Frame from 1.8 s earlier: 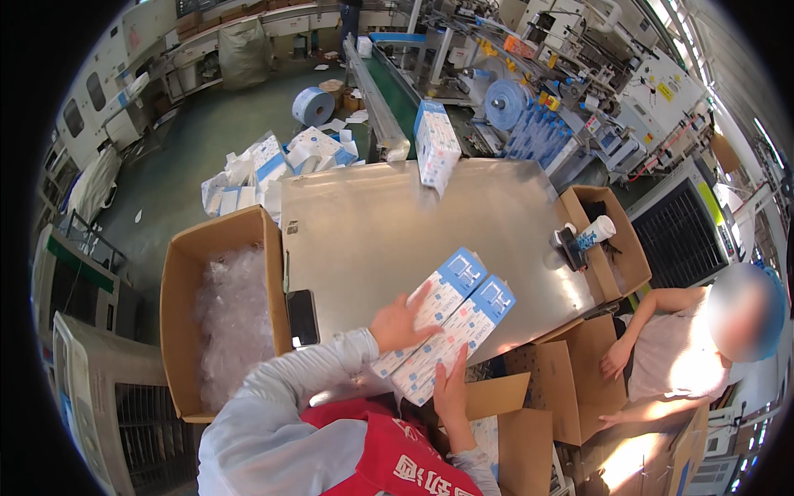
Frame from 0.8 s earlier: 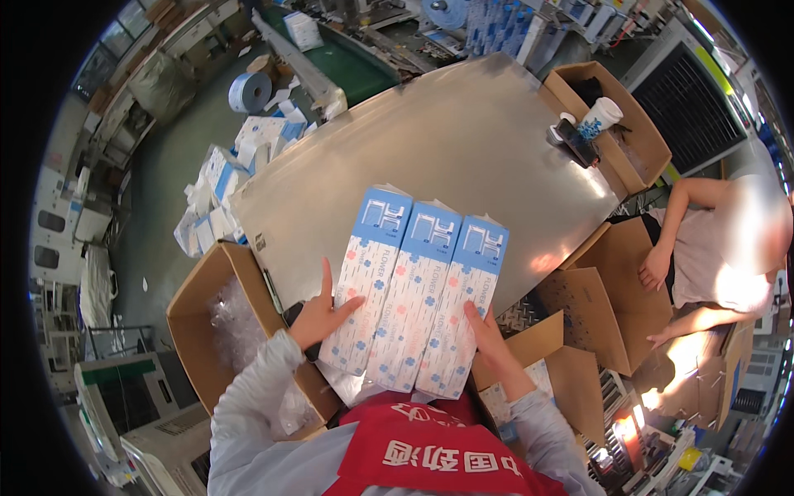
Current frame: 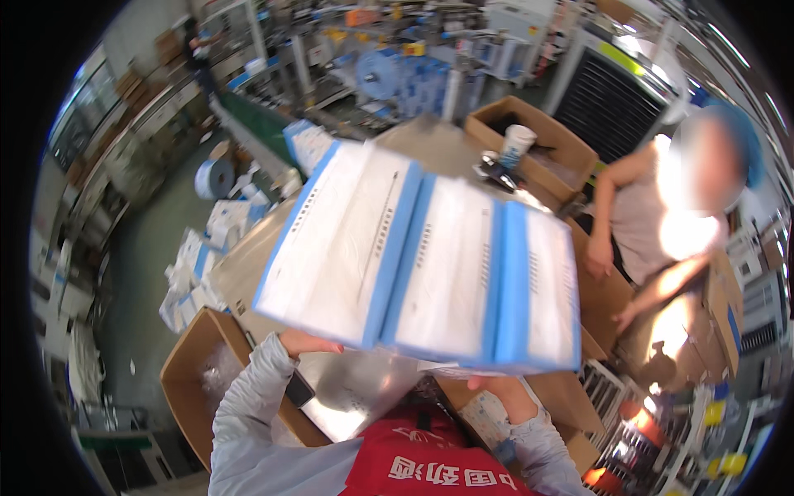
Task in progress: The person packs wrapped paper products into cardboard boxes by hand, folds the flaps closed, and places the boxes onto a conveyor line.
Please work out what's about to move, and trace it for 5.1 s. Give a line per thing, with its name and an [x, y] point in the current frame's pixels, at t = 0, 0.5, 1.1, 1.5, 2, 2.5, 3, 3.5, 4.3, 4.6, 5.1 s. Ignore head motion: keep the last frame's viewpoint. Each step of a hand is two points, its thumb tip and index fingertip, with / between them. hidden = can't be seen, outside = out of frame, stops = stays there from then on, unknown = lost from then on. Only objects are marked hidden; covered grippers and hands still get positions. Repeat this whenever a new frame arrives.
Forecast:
pair of blue and white tissue packs: [484, 275] [499, 453] [504, 420] [526, 414] [526, 414] hidden hidden hidden hidden hidden hidden
blue and white tissue pack: [341, 242] [559, 403] [534, 383] [552, 379] [552, 379] hidden hidden hidden hidden hidden hidden
cardboard box: [521, 415] [521, 415] [521, 415] [542, 416] [579, 405] [618, 409] [606, 407] [647, 412] [655, 439] stops
left hand: [337, 344]/[343, 301] [572, 385]/[603, 372] [471, 421]/[504, 378] [465, 365]/[479, 336] [488, 401]/[496, 377] [559, 409]/[572, 360] [555, 379]/[541, 365] [612, 380]/[603, 367] [492, 403]/[493, 394] [481, 389]/[481, 384] [499, 398]/[502, 392]
right hand: [464, 375]/[461, 354] outside [522, 425]/[552, 411] [580, 453]/[589, 450] [591, 423]/[585, 436] [612, 395]/[621, 385] [588, 421]/[601, 403] [624, 411]/[643, 405] [608, 490]/[618, 483] unknown

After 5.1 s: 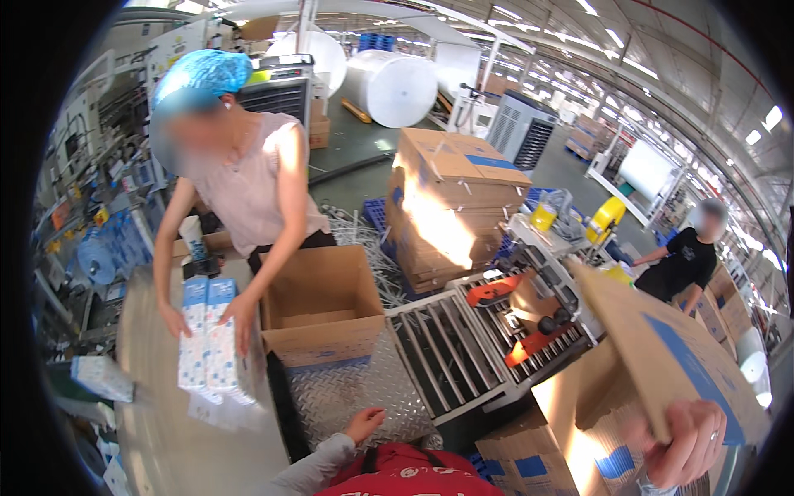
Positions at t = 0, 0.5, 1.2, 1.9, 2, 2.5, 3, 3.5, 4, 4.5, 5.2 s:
cardboard box: [670, 360] [423, 389] [442, 392] [416, 392] [383, 397] [413, 382] [397, 401] [387, 394] [374, 399] [364, 385] [364, 385]
left hand: [382, 416]/[382, 409] [294, 391]/[255, 370] [459, 424]/[407, 420] [402, 405]/[386, 382] [352, 411]/[333, 390] [311, 410]/[342, 408] [351, 414]/[331, 407] [347, 409]/[304, 398] [290, 451]/[273, 444] [258, 472]/[231, 473] [255, 476]/[227, 476]
right hand: [620, 422]/[681, 402] [541, 337]/[536, 337] [447, 347]/[467, 319] [474, 367]/[464, 344] [458, 357]/[449, 344] [523, 358]/[516, 357] [409, 444]/[392, 419] [446, 386]/[458, 381] [431, 408]/[443, 393] outside/[226, 491] [371, 431]/[368, 427]

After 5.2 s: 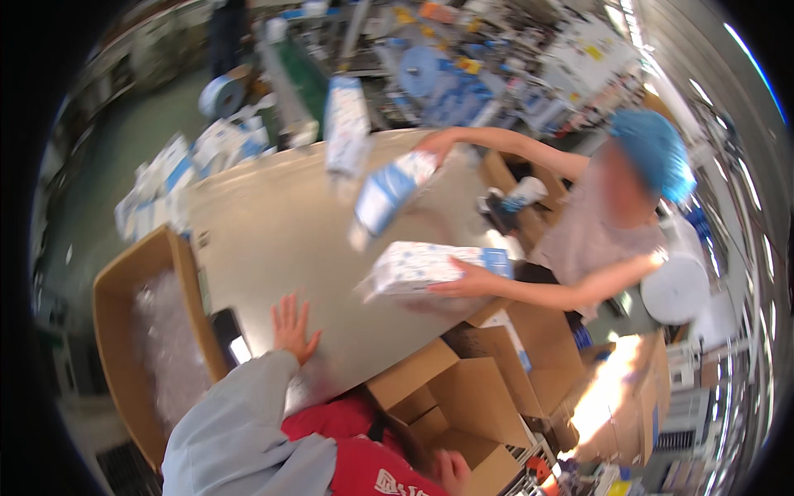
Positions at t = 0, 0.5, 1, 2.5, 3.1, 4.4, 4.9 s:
blue and white tissue pack: hidden hidden hidden [364, 166] [374, 325] [429, 292] [395, 442]
blue and white tissue pack: hidden hidden hidden [295, 55] [295, 55] [556, 454] [494, 439]
left hand: [319, 334]/[304, 301] [303, 334]/[295, 303] [309, 334]/[306, 304] [402, 201]/[391, 186] [325, 357]/[341, 311] [428, 315]/[426, 252] [389, 446]/[411, 444]

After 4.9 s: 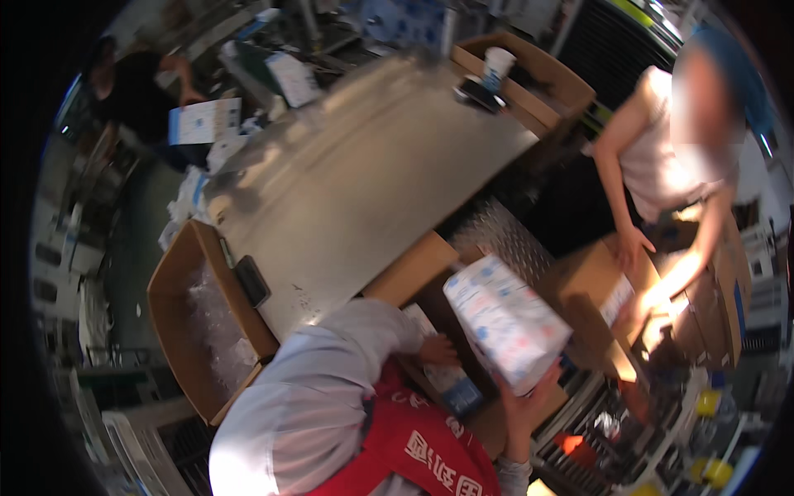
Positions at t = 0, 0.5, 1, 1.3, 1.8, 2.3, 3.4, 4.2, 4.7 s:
blue and white tissue pack: [506, 322] [460, 340] [458, 338] [458, 338] [458, 338] [458, 338] hidden hidden hidden
blue and white tissue pack: [205, 122] [205, 122] [200, 156] [268, 208] [466, 301] [528, 317] hidden hidden hidden
blue and white tissue pack: [293, 78] [293, 78] [293, 78] [293, 78] [293, 78] [293, 78] [473, 330] [416, 293] [416, 293]
blue and white tissue pack: hidden hidden hidden hidden hidden hidden [353, 128] [319, 222] [313, 222]
left hand: [434, 367]/[458, 363] [335, 180]/[316, 159] [309, 232]/[298, 182] [225, 303]/[210, 289] [227, 322]/[209, 316] [292, 277]/[307, 254] [439, 341]/[447, 304] [292, 210]/[260, 199] [283, 198]/[264, 183]
right hand: [506, 374]/[550, 357] [456, 344]/[469, 325] [394, 250]/[400, 202] [377, 235]/[367, 174] [496, 351]/[508, 331] [482, 322]/[476, 293] [462, 361]/[495, 351] [302, 172]/[306, 120] [302, 134]/[328, 102]

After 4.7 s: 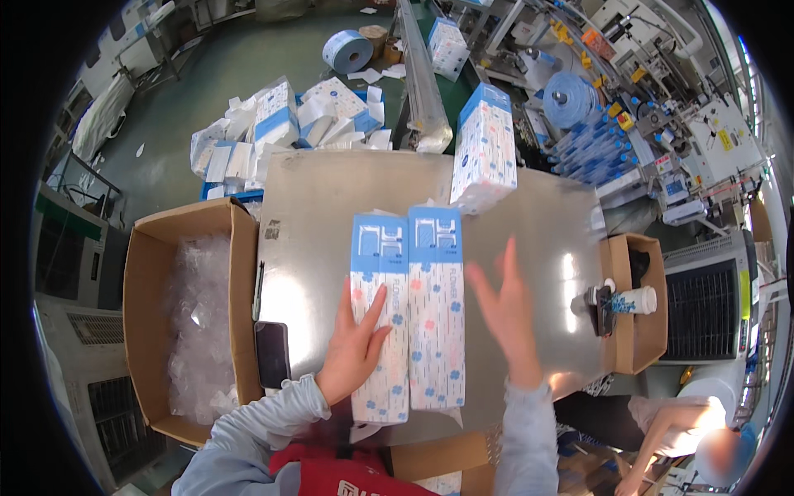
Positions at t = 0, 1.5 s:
blue and white tissue pack: [380, 316] [469, 373]
blue and white tissue pack: [437, 308] [526, 484]
blue and white tissue pack: [485, 146] outside
left hand: [387, 334]/[378, 292] [406, 484]/[448, 428]
right hand: [465, 275]/[514, 244] outside

